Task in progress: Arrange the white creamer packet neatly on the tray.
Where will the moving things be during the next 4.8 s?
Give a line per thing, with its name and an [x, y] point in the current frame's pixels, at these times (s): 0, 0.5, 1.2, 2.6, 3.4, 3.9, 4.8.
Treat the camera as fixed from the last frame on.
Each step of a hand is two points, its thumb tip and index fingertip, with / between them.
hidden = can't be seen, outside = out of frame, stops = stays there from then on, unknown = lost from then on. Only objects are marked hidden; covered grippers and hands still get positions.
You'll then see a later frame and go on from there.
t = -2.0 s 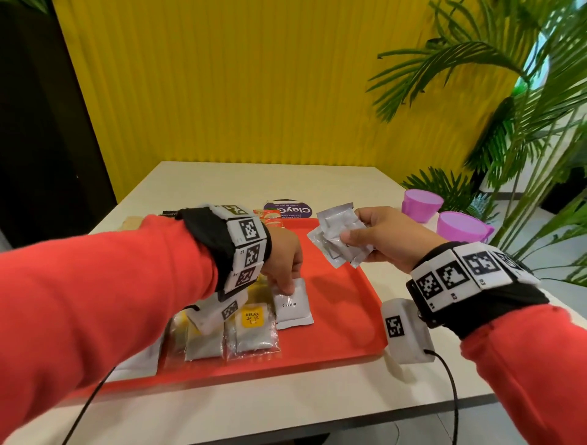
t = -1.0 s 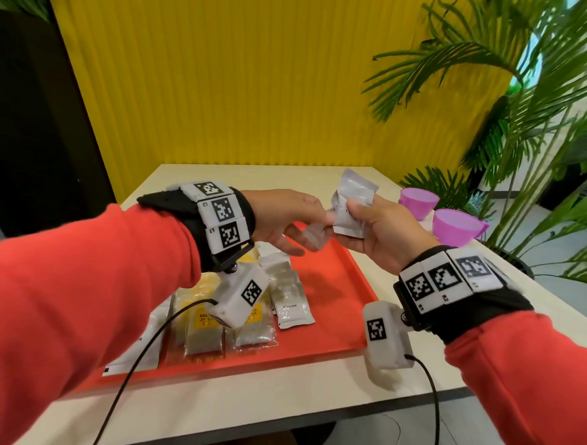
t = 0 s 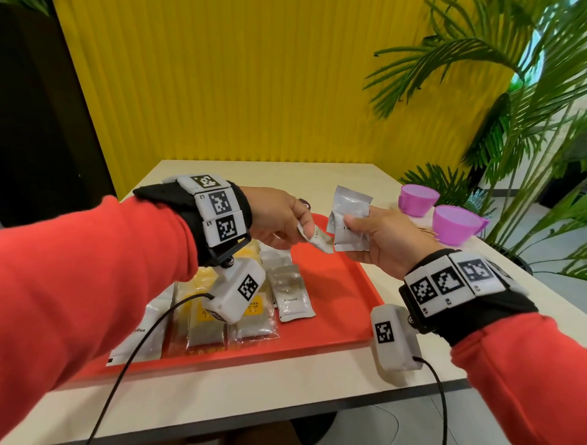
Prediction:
white creamer packet: [317, 239] [313, 287] [295, 307] [294, 311] hidden hidden hidden
bunch of white creamer packets: [350, 218] [352, 238] [340, 253] [336, 259] [301, 310] [299, 308] [297, 314]
left hand: [297, 240]/[307, 237] [295, 286]/[309, 267] [294, 295]/[287, 277] [297, 305]/[288, 293] [283, 303]/[287, 294] [278, 296]/[284, 282] [284, 222]/[272, 218]
right hand: [340, 218]/[333, 213] [343, 239]/[340, 236] [339, 259]/[333, 255] [349, 276]/[329, 260] [315, 331]/[310, 314] [303, 327]/[306, 288] [303, 239]/[297, 264]

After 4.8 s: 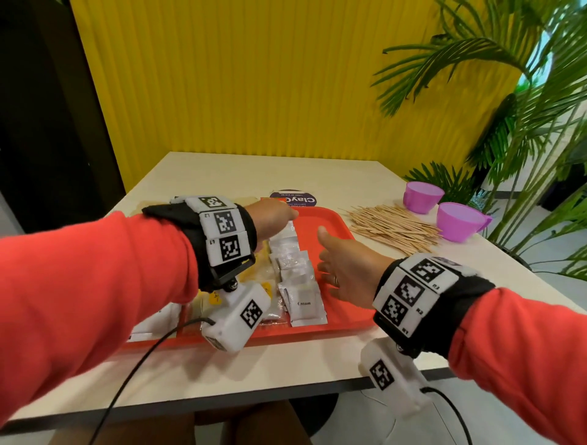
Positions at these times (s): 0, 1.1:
left hand: [294, 213]/[282, 209] [312, 206]/[301, 219]
right hand: [312, 229]/[305, 254] [301, 206]/[304, 234]

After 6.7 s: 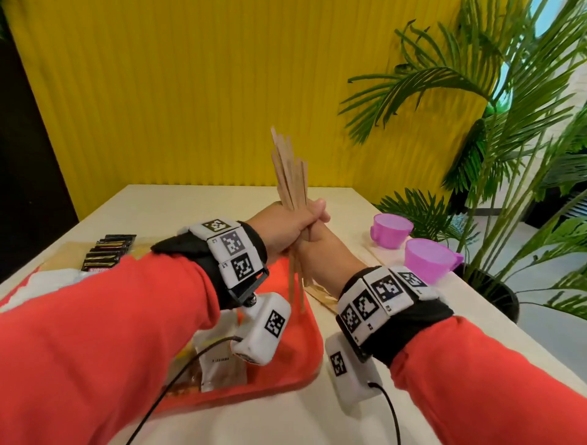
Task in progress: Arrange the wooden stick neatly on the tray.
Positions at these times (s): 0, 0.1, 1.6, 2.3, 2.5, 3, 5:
bundle of wooden sticks: [293, 206] [282, 209] [281, 201] [261, 239] [265, 245] [272, 255] [281, 247]
left hand: [322, 199]/[330, 217] [307, 204]/[316, 226] [308, 233]/[294, 235] [286, 265]/[284, 258] [288, 260]/[294, 258] [288, 275]/[292, 269] [291, 279]/[289, 266]

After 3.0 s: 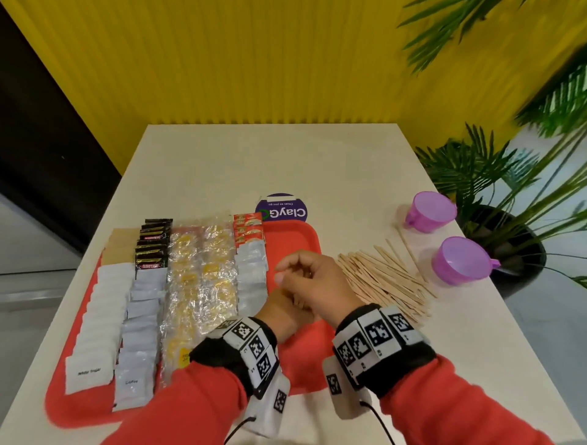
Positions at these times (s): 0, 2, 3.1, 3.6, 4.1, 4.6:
bundle of wooden sticks: [304, 284] [312, 268] [300, 260] [287, 260] [293, 260] [293, 258]
left hand: [317, 289]/[321, 282] [319, 291]/[318, 269] [306, 266]/[318, 255] [292, 262]/[291, 260] [283, 258]/[278, 259] [297, 287]/[296, 264]
right hand: [274, 276]/[276, 273] [279, 265]/[290, 263] [290, 241]/[296, 245] [294, 267]/[285, 256] [306, 268]/[304, 247] [312, 292]/[298, 264]

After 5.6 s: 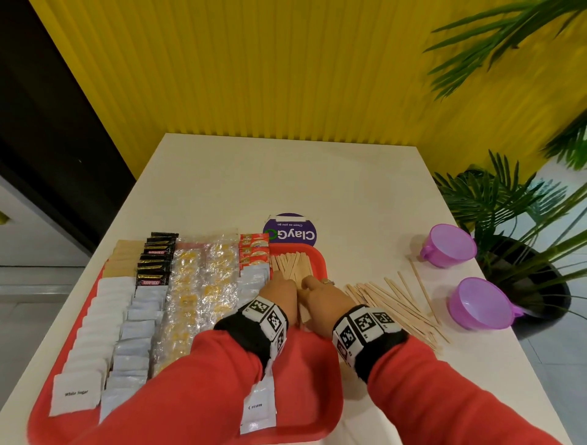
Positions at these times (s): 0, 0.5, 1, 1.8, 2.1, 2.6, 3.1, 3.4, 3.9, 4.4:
loose pile of wooden sticks: [396, 308] [396, 308] [396, 308] [396, 308] [396, 308] [396, 308] [396, 308] [394, 316] [407, 339] [416, 344]
left hand: [290, 297]/[292, 285] [277, 282]/[277, 273] [272, 288]/[273, 275] [294, 317]/[301, 284] [293, 303]/[297, 284] [292, 306]/[294, 292] [293, 307]/[295, 292] [314, 309]/[310, 291] [377, 345]/[359, 299] [367, 334]/[354, 301]
right hand: [303, 323]/[295, 292] [297, 321]/[290, 294] [288, 328]/[284, 286] [314, 315]/[297, 295] [307, 318]/[296, 298] [313, 323]/[305, 292] [310, 318]/[299, 296] [332, 304]/[345, 266] [372, 335]/[405, 278] [381, 350]/[403, 308]

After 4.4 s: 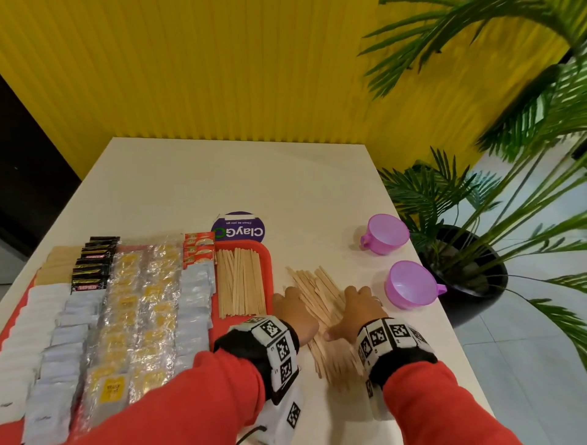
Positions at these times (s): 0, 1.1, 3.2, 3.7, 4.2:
bundle of wooden sticks: hidden [334, 297] [243, 312] [246, 311] [253, 315]
loose pile of wooden sticks: [327, 319] [332, 318] [332, 305] stops
left hand: [305, 320]/[297, 291] [318, 325]/[315, 306] unknown
right hand: [322, 335]/[345, 295] [351, 304]/[350, 304] [239, 296]/[223, 273] [246, 297]/[225, 275] [254, 303]/[234, 300]

